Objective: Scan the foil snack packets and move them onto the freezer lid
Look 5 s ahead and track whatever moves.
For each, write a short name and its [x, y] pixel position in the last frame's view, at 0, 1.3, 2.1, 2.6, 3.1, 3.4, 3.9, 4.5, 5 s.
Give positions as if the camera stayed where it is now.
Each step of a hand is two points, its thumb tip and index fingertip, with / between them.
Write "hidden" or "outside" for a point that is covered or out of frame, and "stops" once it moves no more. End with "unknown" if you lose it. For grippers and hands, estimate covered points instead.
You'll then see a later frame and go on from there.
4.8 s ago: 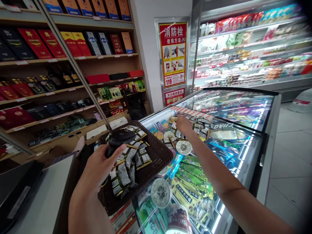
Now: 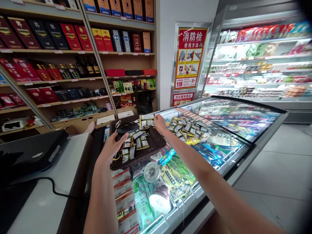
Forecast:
black handheld barcode scanner: [125, 129] [139, 129] [126, 125] [123, 128] [127, 126] [128, 125] [123, 125] [120, 130] [111, 134]
foil snack packet: hidden hidden [144, 140] [142, 140] [151, 124] [151, 124] [181, 113] hidden hidden
foil snack packet: hidden hidden hidden hidden hidden hidden [134, 149] [133, 150] [140, 134]
left hand: [131, 133]/[126, 139] [142, 134]/[136, 140] [131, 128]/[125, 133] [126, 132]/[123, 135] [127, 130]/[124, 136] [129, 130]/[125, 135] [124, 129]/[120, 135] [121, 133]/[118, 138] [114, 138]/[107, 145]

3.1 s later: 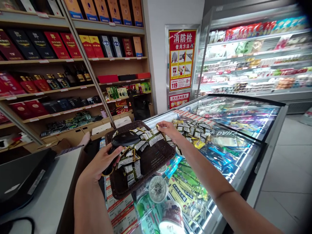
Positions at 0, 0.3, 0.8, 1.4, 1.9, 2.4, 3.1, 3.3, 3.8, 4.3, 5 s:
black handheld barcode scanner: [124, 141] [125, 140] [119, 139] [116, 145] [105, 152] [104, 148] [102, 144] [100, 146] [106, 144] [114, 140] [126, 138]
foil snack packet: [153, 136] [153, 136] [184, 117] hidden hidden hidden hidden hidden hidden hidden hidden
foil snack packet: hidden hidden [135, 168] [133, 169] [141, 146] [142, 142] [183, 121] hidden hidden hidden hidden
foil snack packet: hidden hidden hidden hidden hidden hidden [134, 172] [134, 172] [135, 170] [149, 133] [150, 130]
left hand: [125, 146]/[122, 152] [127, 146]/[122, 152] [120, 145]/[116, 151] [118, 150]/[114, 155] [108, 158]/[101, 167] unknown
right hand: [157, 128]/[157, 126] [156, 129]/[156, 127] [192, 122]/[190, 118] [134, 156]/[129, 159] [145, 143]/[143, 143] [150, 138]/[147, 137] [186, 123]/[185, 120] [159, 134]/[158, 133] [138, 165]/[136, 161] [153, 131]/[155, 131] [156, 128]/[157, 128]

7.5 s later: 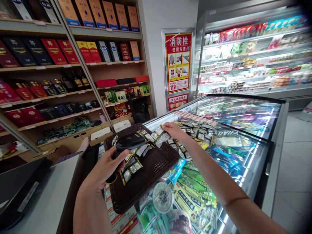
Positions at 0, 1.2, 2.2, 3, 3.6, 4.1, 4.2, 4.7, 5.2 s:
black handheld barcode scanner: [128, 144] [101, 150] [129, 141] [116, 142] [103, 146] [105, 146] [106, 146] [110, 146] [119, 144]
foil snack packet: hidden [126, 162] [166, 134] hidden hidden hidden hidden hidden hidden
foil snack packet: hidden hidden [148, 148] [148, 148] [141, 151] [140, 152] [142, 151] [149, 159] [172, 133]
left hand: [132, 150]/[128, 154] [109, 152]/[105, 161] [131, 149]/[125, 158] [120, 149]/[114, 157] [108, 151]/[103, 160] [112, 150]/[109, 157] [112, 151]/[109, 158] [114, 150]/[110, 158] [121, 152]/[114, 165]
right hand: [161, 126]/[164, 131] [125, 157]/[131, 161] [166, 123]/[168, 124] unknown

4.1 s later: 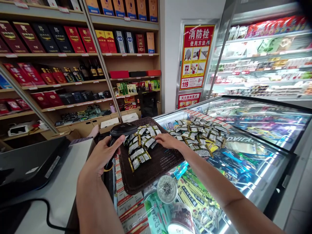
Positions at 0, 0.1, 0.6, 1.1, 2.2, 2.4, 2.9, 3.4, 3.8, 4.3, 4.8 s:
black handheld barcode scanner: [121, 132] [122, 132] [125, 132] [134, 131] [119, 129] [120, 129] [124, 130] [126, 130] [127, 130] [136, 131] [144, 134]
foil snack packet: [152, 142] [154, 141] [159, 150] [190, 127] [200, 115] hidden hidden hidden hidden hidden hidden
foil snack packet: hidden hidden hidden hidden hidden [155, 133] [155, 133] [155, 140] [156, 139] [171, 130] [178, 128]
left hand: [127, 136]/[122, 143] [128, 137]/[123, 143] [129, 137]/[124, 144] [136, 139]/[128, 150] [124, 134]/[118, 142] [125, 134]/[119, 143] [130, 136]/[125, 141] [131, 136]/[126, 143] [131, 135]/[124, 143] [139, 138]/[131, 148] [146, 142]/[134, 152]
right hand: [156, 141]/[154, 141] [156, 136]/[157, 139] [158, 155]/[158, 142] [184, 123]/[183, 119] [199, 119]/[202, 115] [171, 127]/[171, 127] [164, 145]/[161, 146] [165, 141]/[158, 137] [162, 125]/[167, 130] [174, 124]/[174, 124] [181, 120]/[181, 120]

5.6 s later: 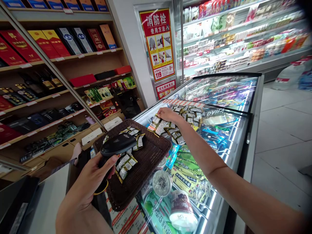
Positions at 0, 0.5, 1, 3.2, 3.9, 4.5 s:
black handheld barcode scanner: [116, 146] [98, 149] [98, 151] [110, 145] [108, 147] [117, 148]
foil snack packet: hidden hidden hidden [137, 143] [136, 145] [144, 136]
left hand: [120, 155]/[113, 166] [104, 154]/[100, 165] [106, 154]/[102, 166] [114, 151]/[111, 159] [114, 152]/[111, 159] [119, 155]/[116, 162]

